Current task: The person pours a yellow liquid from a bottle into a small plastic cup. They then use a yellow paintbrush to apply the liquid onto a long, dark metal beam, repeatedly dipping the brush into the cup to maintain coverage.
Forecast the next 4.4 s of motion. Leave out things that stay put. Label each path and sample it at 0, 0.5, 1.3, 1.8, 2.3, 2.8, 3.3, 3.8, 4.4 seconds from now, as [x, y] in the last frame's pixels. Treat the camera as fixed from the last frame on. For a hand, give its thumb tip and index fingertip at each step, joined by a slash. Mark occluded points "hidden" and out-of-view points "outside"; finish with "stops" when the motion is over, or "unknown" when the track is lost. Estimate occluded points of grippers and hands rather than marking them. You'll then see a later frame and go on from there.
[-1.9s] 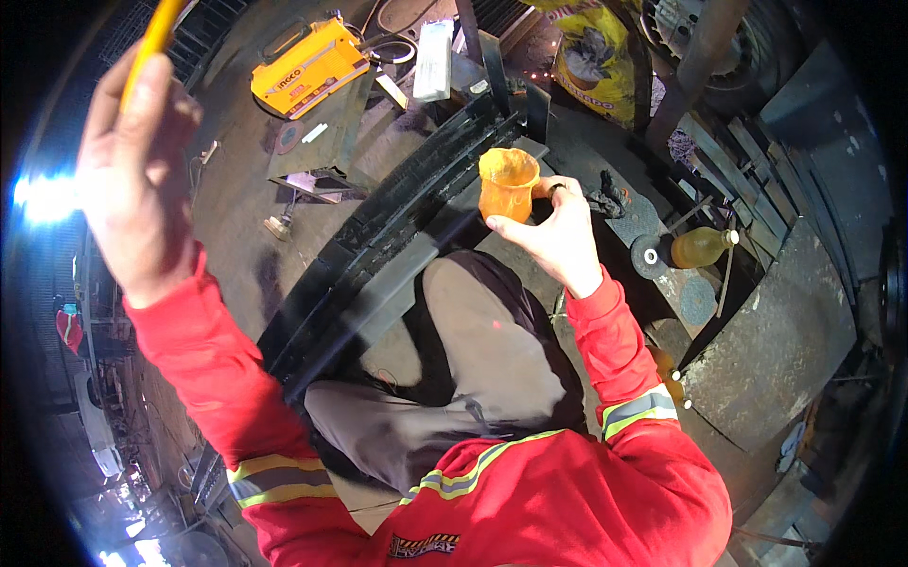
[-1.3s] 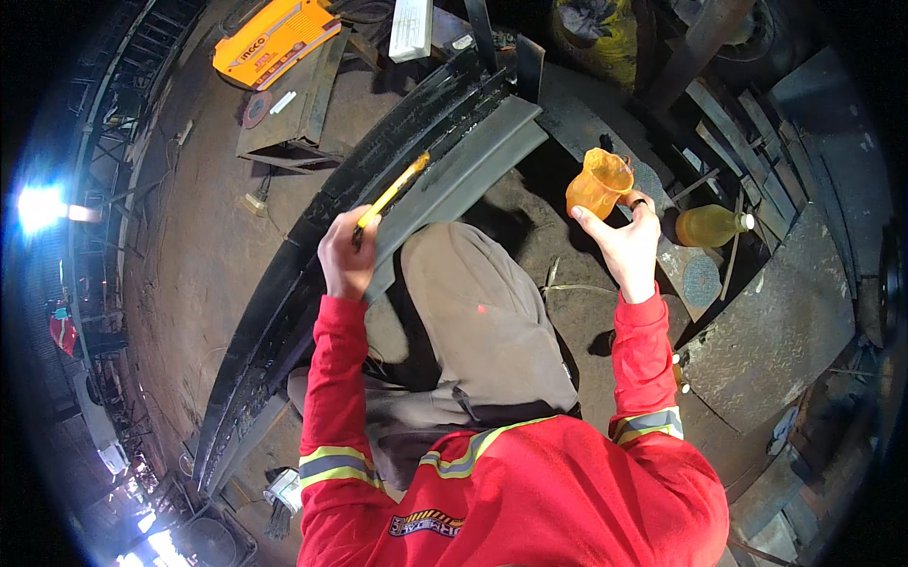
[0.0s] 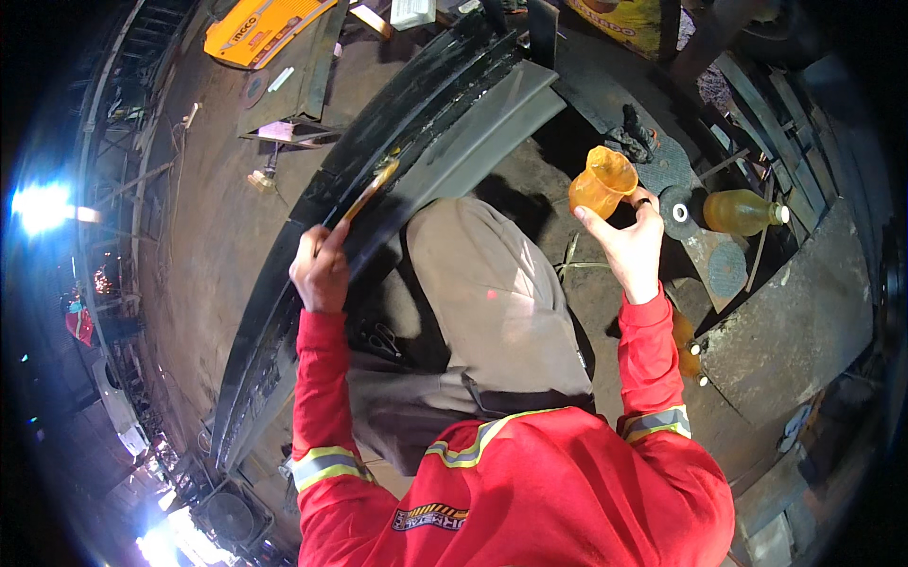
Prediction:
yellow paintbrush: [366, 196] [365, 185] [392, 141] [359, 193] [356, 187] [352, 193] [336, 211] [309, 196] [321, 204]
small orange-stained plastic cup: [603, 183] [611, 183] [605, 179] [544, 157] [541, 182] [547, 179] [563, 189] [552, 198] [569, 192]
left hand: [331, 237]/[343, 222] [336, 221]/[347, 203] [360, 182]/[369, 161] [330, 230]/[341, 210] [339, 211]/[330, 204] [338, 214]/[330, 206] [319, 235]/[312, 227] [292, 232]/[286, 217] [303, 241]/[295, 228]
right hand: [579, 213]/[616, 199] [589, 212]/[624, 197] [584, 209]/[617, 187] [529, 194]/[556, 161] [514, 220]/[550, 182] [520, 220]/[558, 177] [537, 226]/[577, 186] [526, 232]/[567, 194] [543, 227]/[574, 191]

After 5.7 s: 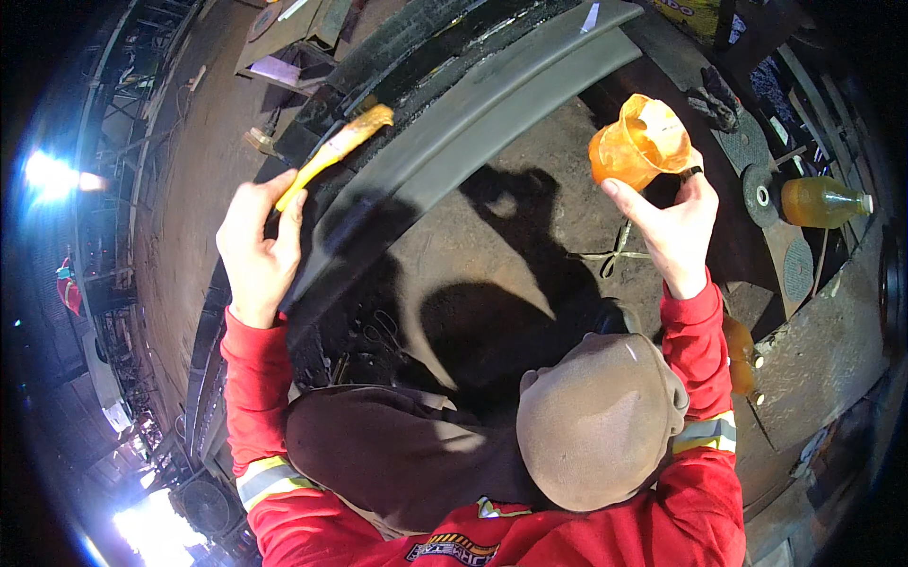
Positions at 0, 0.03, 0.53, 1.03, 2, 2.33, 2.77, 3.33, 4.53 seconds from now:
yellow paintbrush: [326, 156] [331, 151] [397, 85] [417, 44] [319, 162] [305, 194] [286, 190] [259, 195] [309, 183]
small orange-stained plastic cup: [638, 145] [638, 144] [635, 146] [647, 149] [639, 151] [628, 158] [608, 152] [599, 148] [586, 160]
left hand: [295, 190]/[292, 178] [297, 185]/[295, 172] [347, 140]/[363, 112] [366, 91]/[378, 67] [273, 216]/[292, 187] [277, 229]/[276, 213] [254, 223]/[252, 217] [240, 248]/[236, 238] [281, 221]/[284, 211]
right hand: [606, 185]/[645, 141] [605, 186]/[644, 141] [603, 190]/[641, 154] [614, 190]/[653, 152] [608, 190]/[644, 150] [598, 201]/[636, 155] [575, 200]/[616, 148] [567, 197]/[610, 148] [560, 208]/[601, 158]

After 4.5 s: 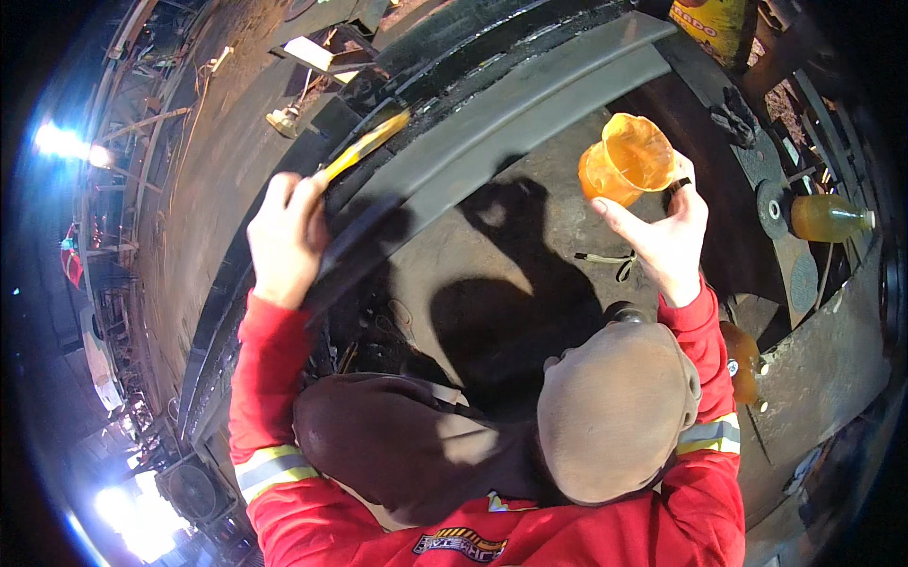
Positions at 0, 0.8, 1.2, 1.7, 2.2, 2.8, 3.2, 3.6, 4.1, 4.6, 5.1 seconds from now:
yellow paintbrush: [350, 156] [331, 171] [326, 164] [318, 173] [371, 142] [337, 165] [336, 143] [337, 152] [368, 112] [383, 122] [336, 137]
small orange-stained plastic cup: [626, 162] [627, 163] [633, 165] [634, 173] [642, 172] [640, 175] [638, 164] [602, 148] [612, 150] [620, 141] [599, 144]
left hand: [316, 192]/[321, 181] [296, 212]/[294, 198] [294, 197]/[290, 194] [290, 213]/[285, 208] [349, 160]/[338, 155] [307, 197]/[299, 196] [312, 191]/[297, 180] [319, 202]/[306, 196] [337, 169]/[343, 138] [350, 181]/[362, 156] [305, 186]/[301, 159]
right hand: [598, 204]/[639, 161] [599, 206]/[638, 163] [603, 208]/[642, 161] [606, 214]/[642, 168] [610, 211]/[649, 172] [611, 215]/[648, 168] [610, 207]/[644, 160] [576, 198]/[624, 152] [585, 199]/[640, 165] [596, 185]/[649, 150] [588, 189]/[627, 131]

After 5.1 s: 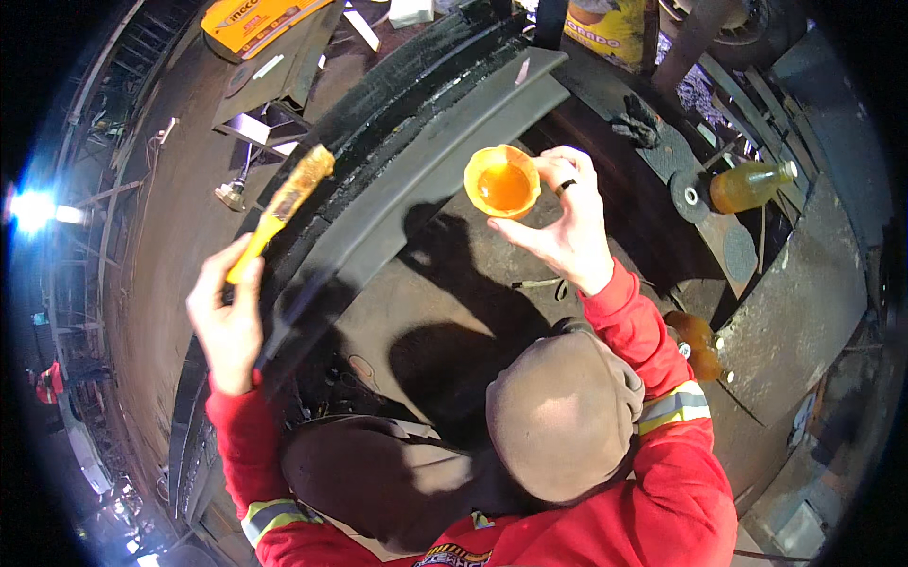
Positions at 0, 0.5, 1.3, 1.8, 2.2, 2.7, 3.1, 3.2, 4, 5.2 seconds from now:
yellow paintbrush: [278, 213] [444, 227] [419, 196] [394, 182] [309, 138] [286, 7] [311, 121] [316, 122] [327, 129] [294, 177]
small orange-stained plastic cup: [502, 183] [483, 208] [481, 208] [502, 159] [544, 127] [498, 168] [565, 182] [566, 177] [570, 82] [505, 40]
left hand: [258, 258]/[252, 235] [420, 245]/[423, 221] [363, 211]/[373, 207] [333, 216]/[334, 194] [233, 198]/[254, 177] [176, 120]/[212, 77] [281, 146]/[282, 129] [286, 146]/[287, 130] [296, 162]/[296, 143] [279, 216]/[271, 198]
right hand: [499, 224]/[524, 166] [492, 243]/[508, 185] [487, 243]/[506, 185] [497, 217]/[530, 153] [527, 180]/[563, 131] [494, 217]/[529, 166] [549, 224]/[581, 188] [548, 216]/[582, 184] [553, 126]/[571, 73] [472, 108]/[515, 31]

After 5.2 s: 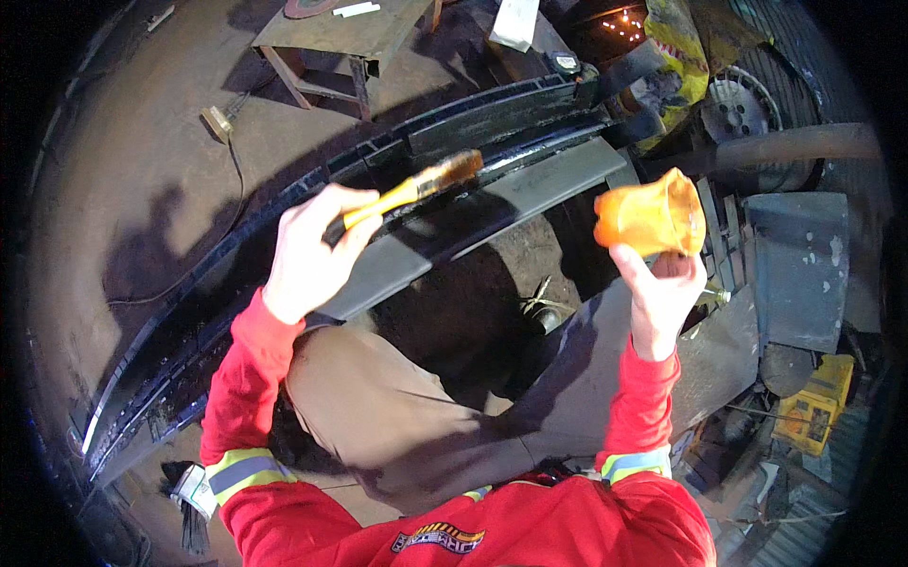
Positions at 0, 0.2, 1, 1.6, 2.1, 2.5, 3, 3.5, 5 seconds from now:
yellow paintbrush: [407, 191] [394, 209] [441, 225] [468, 226] [454, 231] [419, 223] [533, 133] [515, 187] [583, 186]
small orange-stained plastic cup: [650, 217] [674, 163] [667, 135] [671, 124] [669, 118] [669, 118] [675, 123] [676, 124] [692, 139]
left hand: [375, 224]/[371, 202] [362, 225]/[360, 211] [440, 282]/[440, 265] [481, 271]/[465, 259] [447, 272]/[439, 267] [403, 257]/[396, 241] [516, 157]/[507, 147] [518, 229]/[511, 222] [581, 220]/[579, 212]
right hand: [611, 247]/[654, 207] [640, 188]/[676, 159] [644, 150]/[666, 142] [649, 133]/[674, 133] [650, 126]/[671, 121] [648, 128]/[671, 125] [653, 133]/[674, 130] [655, 134]/[677, 134] [674, 143]/[693, 147]

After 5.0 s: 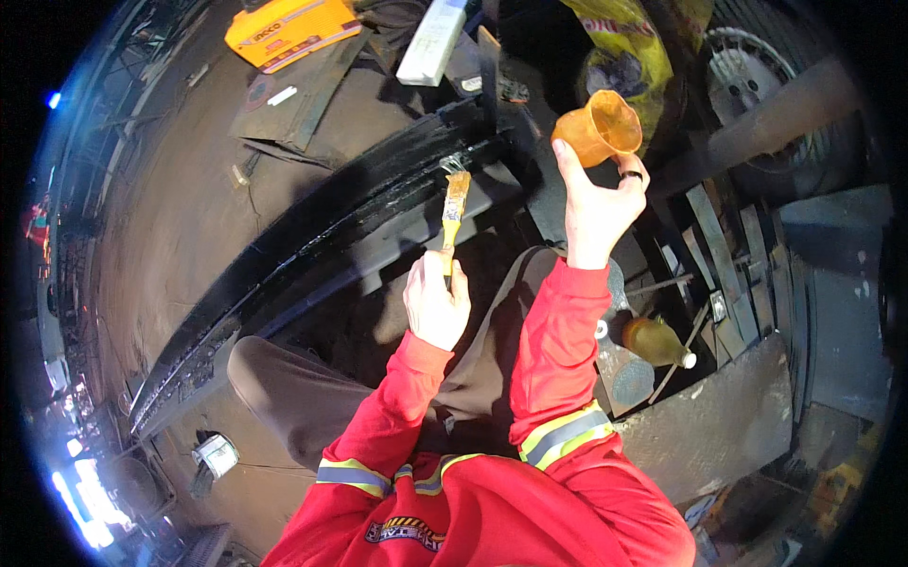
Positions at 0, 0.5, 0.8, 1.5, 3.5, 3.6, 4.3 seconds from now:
yellow paintbrush: [451, 223] [481, 189] [418, 199] [319, 236] [245, 248] [251, 246] [279, 270]
small orange-stained plastic cup: [597, 129] [612, 132] [610, 131] [562, 102] [367, 241] [364, 244] [341, 259]
left hand: [453, 260]/[444, 252] [478, 227]/[473, 215] [417, 235]/[411, 223] [304, 270]/[300, 250] [217, 277]/[215, 251] [228, 275]/[227, 249] [258, 273]/[268, 268]
right hand: [559, 143]/[609, 141] [570, 145]/[619, 145] [568, 145]/[617, 145] [515, 124]/[577, 116] [375, 265]/[368, 207] [375, 267]/[366, 210] [363, 283]/[352, 230]

